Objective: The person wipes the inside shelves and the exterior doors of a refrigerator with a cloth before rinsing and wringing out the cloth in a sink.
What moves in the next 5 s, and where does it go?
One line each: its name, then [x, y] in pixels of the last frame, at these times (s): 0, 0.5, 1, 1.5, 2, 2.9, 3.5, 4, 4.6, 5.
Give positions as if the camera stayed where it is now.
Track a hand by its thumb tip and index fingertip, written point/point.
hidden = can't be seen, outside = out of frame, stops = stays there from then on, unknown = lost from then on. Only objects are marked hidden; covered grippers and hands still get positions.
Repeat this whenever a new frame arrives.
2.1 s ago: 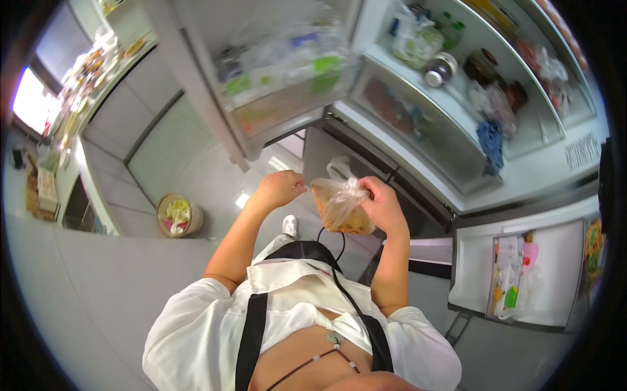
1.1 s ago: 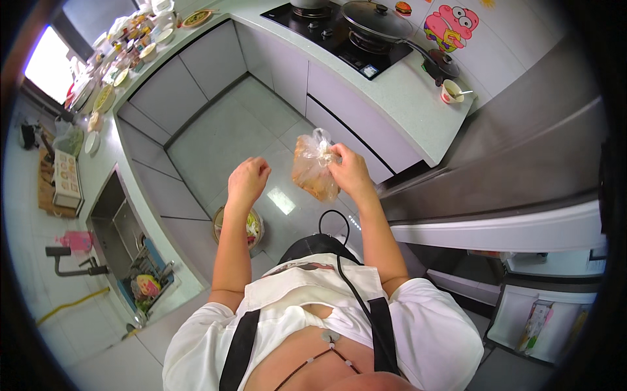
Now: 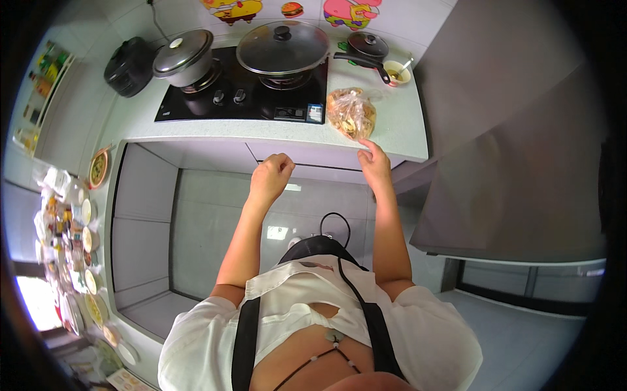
left hand: [291, 166]/[287, 167] [360, 207]/[358, 200] [433, 233]/[433, 231] [521, 283]/[523, 279] [535, 206]/[534, 205] [507, 126]/[506, 118] [508, 115]/[506, 109] [509, 110]/[508, 104] [504, 101]/[500, 80] [493, 86]/[488, 77]
right hand: [361, 153]/[362, 141] [391, 214]/[391, 208] [455, 287]/[450, 279] [515, 291]/[513, 287] [536, 245]/[534, 241] [518, 130]/[514, 115] [514, 119]/[510, 110] [517, 119]/[513, 109] [522, 124]/[518, 117] [525, 127]/[521, 119]

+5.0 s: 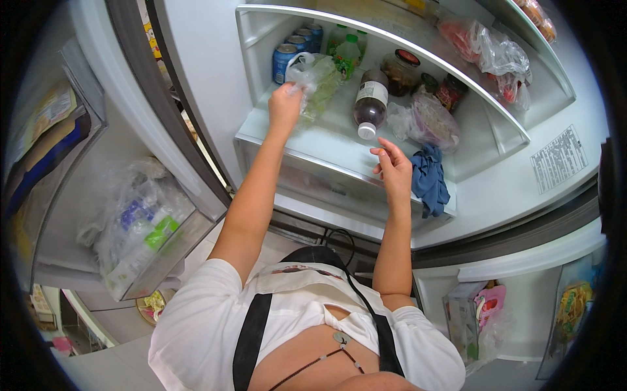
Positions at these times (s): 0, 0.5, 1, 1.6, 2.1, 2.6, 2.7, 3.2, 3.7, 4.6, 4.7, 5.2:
clear plastic bag of green produce: [313, 84] [306, 95] [311, 97] [323, 89] [318, 82] [313, 86] stops
blue cloth: [429, 179] [429, 179] [429, 179] [429, 179] [429, 179] [429, 179] [421, 171] [329, 161] [284, 143] [513, 117] [507, 122] [357, 22]
left hand: [300, 92]/[298, 82] [274, 94]/[278, 94] [282, 102]/[290, 82] [331, 134]/[302, 99] [309, 115]/[292, 88] [288, 130]/[288, 117] [288, 133]/[288, 121] [258, 151]/[261, 140] [246, 143]/[247, 129] [287, 100]/[291, 86] [283, 102]/[287, 88] [255, 116]/[257, 100]
right hand: [380, 150]/[379, 139] [359, 138]/[355, 127] [347, 137]/[344, 125] [355, 141]/[353, 128] [375, 151]/[374, 139] [425, 171]/[437, 160] [422, 168]/[437, 156] [331, 168]/[331, 149] [294, 161]/[289, 134] [506, 136]/[525, 121] [503, 130]/[519, 111] [369, 34]/[365, 14]

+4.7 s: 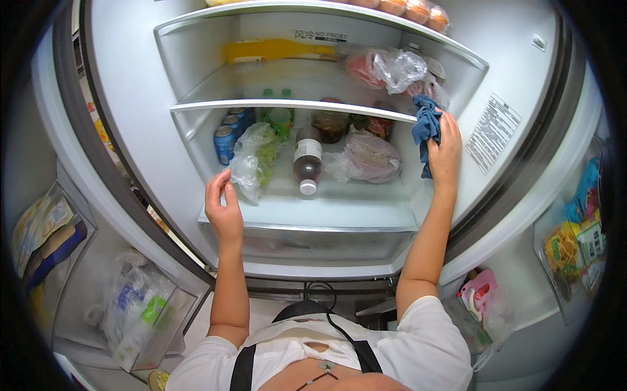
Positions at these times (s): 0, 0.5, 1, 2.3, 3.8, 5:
blue cloth: [426, 127] [251, 103] [198, 104] [326, 94] [217, 105] [281, 116]
left hand: [227, 184]/[227, 171] [208, 202]/[206, 188] [196, 185]/[191, 170] [210, 155]/[210, 143] [202, 198]/[204, 189] [221, 206]/[224, 197]
right hand: [429, 135]/[437, 110] [279, 105]/[270, 88] [224, 105]/[215, 96] [379, 116]/[384, 103] [268, 97]/[260, 91] [360, 120]/[354, 103]

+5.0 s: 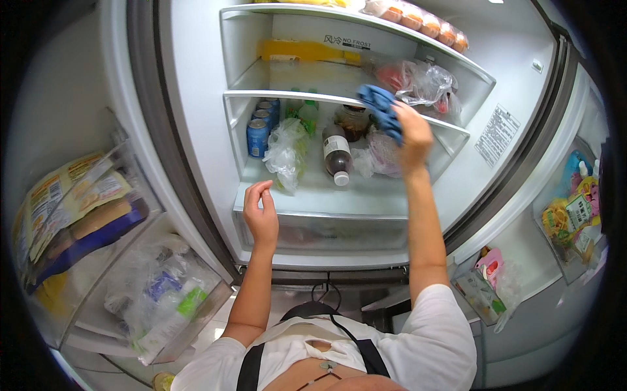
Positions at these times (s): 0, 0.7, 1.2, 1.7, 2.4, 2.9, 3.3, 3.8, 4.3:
blue cloth: [381, 108] [397, 110] [459, 130] [450, 171] [423, 185] [349, 209] [320, 250] [375, 261] [396, 279]
left hand: [265, 192]/[269, 184] [285, 184]/[288, 178] [286, 190]/[290, 182] [278, 192]/[282, 185] [277, 198]/[282, 192] [256, 233]/[256, 224] [249, 251]/[252, 245] [278, 252]/[280, 248] [292, 273]/[293, 270]
right hand: [401, 120]/[397, 106] [414, 119]/[412, 109] [461, 147]/[470, 135] [460, 169]/[465, 152] [432, 178]/[430, 161] [346, 219]/[345, 207] [324, 268]/[316, 258] [380, 273]/[376, 260] [395, 286]/[400, 271]

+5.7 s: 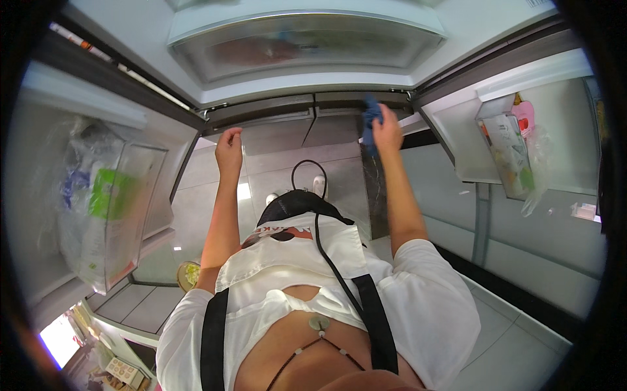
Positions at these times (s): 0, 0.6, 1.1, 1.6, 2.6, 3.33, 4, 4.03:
blue cloth: [370, 123] [396, 117] [345, 118] [396, 120] [367, 125] [368, 116] [349, 120] [348, 119]
left hand: [236, 134]/[239, 130] [290, 119]/[291, 117] [302, 119]/[303, 116] [294, 133]/[296, 130] [346, 122]/[341, 118] [355, 116]/[347, 109] [322, 114]/[320, 108] [319, 113]/[317, 108]
right hand: [373, 120]/[377, 105] [395, 130]/[395, 110] [350, 131]/[340, 113] [396, 133]/[392, 119] [400, 117]/[398, 116] [388, 121]/[391, 111] [379, 123]/[383, 112] [378, 123]/[382, 111]

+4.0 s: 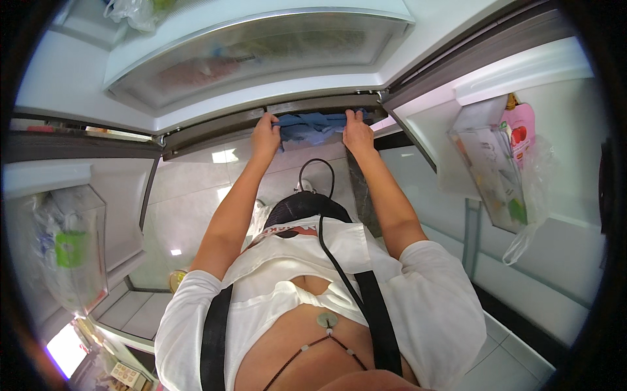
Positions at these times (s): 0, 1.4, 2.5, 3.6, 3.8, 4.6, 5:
blue cloth: [312, 127] [241, 140] [213, 149] [282, 138] [280, 135] [285, 116] [275, 119]
left hand: [277, 125]/[274, 120] [227, 151]/[218, 139] [200, 160]/[188, 147] [276, 135]/[266, 123] [270, 133]/[264, 126] [270, 126]/[260, 118] [266, 138]/[261, 119]
right hand: [348, 128]/[351, 114] [263, 143]/[259, 127] [238, 144]/[236, 136] [315, 145]/[313, 137] [315, 146]/[313, 136] [318, 106]/[316, 102] [295, 115]/[301, 99]

